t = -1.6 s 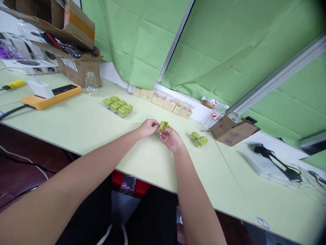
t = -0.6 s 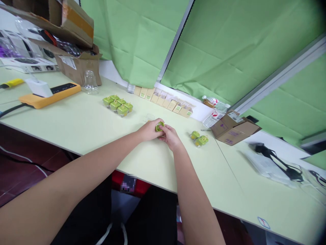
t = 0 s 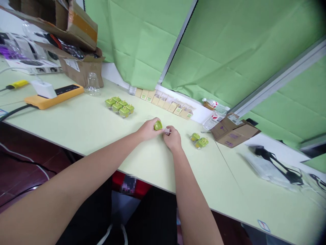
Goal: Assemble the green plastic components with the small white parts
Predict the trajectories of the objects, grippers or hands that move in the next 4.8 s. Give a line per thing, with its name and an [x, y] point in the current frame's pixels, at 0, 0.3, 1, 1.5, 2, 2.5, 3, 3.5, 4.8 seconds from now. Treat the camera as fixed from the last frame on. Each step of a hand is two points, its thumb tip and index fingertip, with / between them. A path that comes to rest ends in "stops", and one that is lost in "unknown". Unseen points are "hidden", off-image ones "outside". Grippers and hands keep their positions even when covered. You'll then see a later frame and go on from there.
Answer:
small white part: [167, 131] [170, 129] [166, 128] [165, 129] [165, 129] [164, 126] [161, 127] stops
right hand: [165, 134]/[166, 128] [165, 129]/[171, 127] [168, 124]/[169, 126] [166, 125]/[168, 127] [165, 126]/[166, 127] [161, 126]/[166, 125] [158, 128]/[163, 126] stops

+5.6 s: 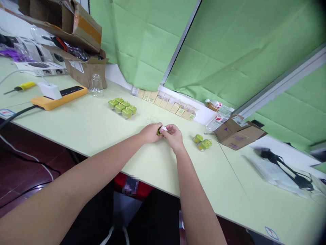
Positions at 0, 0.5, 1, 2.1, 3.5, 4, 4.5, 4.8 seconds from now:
left hand: [162, 135]/[161, 132] [163, 135]/[162, 131] [163, 135]/[162, 131] [160, 132]/[162, 129] [161, 134]/[161, 130] [161, 132]/[163, 128] [164, 132]/[165, 127] [163, 132]/[167, 124]

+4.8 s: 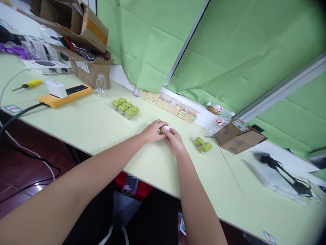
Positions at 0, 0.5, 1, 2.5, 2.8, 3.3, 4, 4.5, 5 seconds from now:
green plastic lid: [161, 130] [161, 129] [161, 128] [166, 129] [168, 130] [172, 130] [170, 130] [167, 132] [167, 133]
small white part: [166, 129] [165, 128] [166, 128] [164, 131] [164, 131] [168, 131] [167, 132] [164, 135] [165, 137]
small clear plastic cup: hidden hidden hidden [155, 123] [155, 123] [155, 126] [165, 137] [165, 138] [165, 140]
left hand: [165, 134]/[169, 126] [167, 134]/[170, 124] [167, 134]/[170, 124] [170, 135]/[171, 123] [171, 135]/[174, 125] [157, 129]/[157, 127] [165, 143]/[168, 128] [165, 142]/[167, 134] [166, 141]/[167, 134]
right hand: [165, 128]/[164, 129] [167, 128]/[166, 128] [170, 126]/[168, 128] [169, 129]/[168, 130] [169, 130]/[168, 131] [177, 128]/[177, 130] [175, 127]/[175, 128] [172, 129]/[170, 129] [172, 128]/[171, 128]

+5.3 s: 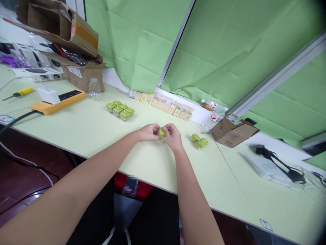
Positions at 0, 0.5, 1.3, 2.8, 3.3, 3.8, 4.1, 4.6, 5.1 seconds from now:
green plastic lid: [161, 132] [161, 134] [208, 153] [210, 149] stops
small clear plastic cup: [161, 138] [161, 139] [206, 157] [207, 152] stops
green plastic lid: [130, 110] [130, 110] [130, 110] hidden [165, 128] [158, 128] [169, 125] [163, 126] [156, 130]
small white part: hidden hidden hidden hidden hidden hidden [165, 127] [162, 129] [159, 131]
small clear plastic cup: [131, 114] [131, 114] [131, 114] hidden hidden [156, 131] [155, 128] [150, 125] [145, 122]
left hand: [162, 140]/[161, 132] [162, 137]/[162, 134] [161, 135]/[160, 130] [138, 119]/[137, 112] [157, 132]/[164, 128] [162, 135]/[162, 121] [159, 133]/[158, 124] [156, 130]/[163, 122] [161, 134]/[163, 127]
right hand: [165, 128]/[164, 129] [161, 131]/[162, 132] [210, 150]/[211, 153] [162, 130]/[160, 132] [160, 127]/[159, 126] [160, 125]/[159, 125] [171, 122]/[171, 123] [161, 126]/[162, 125] [159, 127]/[158, 130]

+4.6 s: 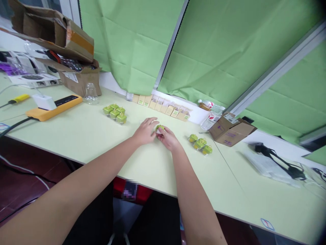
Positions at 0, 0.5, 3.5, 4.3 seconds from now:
green plastic lid: [160, 128] [154, 131] [155, 127] hidden

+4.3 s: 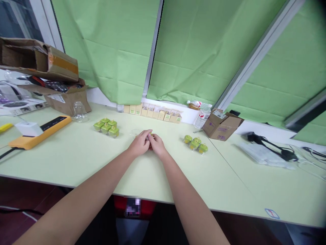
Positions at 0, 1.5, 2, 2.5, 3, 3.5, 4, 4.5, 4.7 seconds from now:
small white part: [149, 137] [155, 135] [156, 139] hidden hidden hidden hidden hidden hidden
left hand: [147, 141]/[153, 131] [147, 138]/[151, 134] [146, 138]/[151, 135] [145, 137]/[150, 131] [153, 136]/[155, 131] [154, 136]/[155, 133] [153, 134]/[153, 132] stops
right hand: [148, 134]/[147, 138] [154, 135]/[155, 137] [155, 141]/[159, 136] [147, 140]/[148, 144] [151, 136]/[151, 136] [150, 136]/[151, 139] [151, 136]/[151, 139] [153, 135]/[155, 136] [153, 136]/[155, 135]

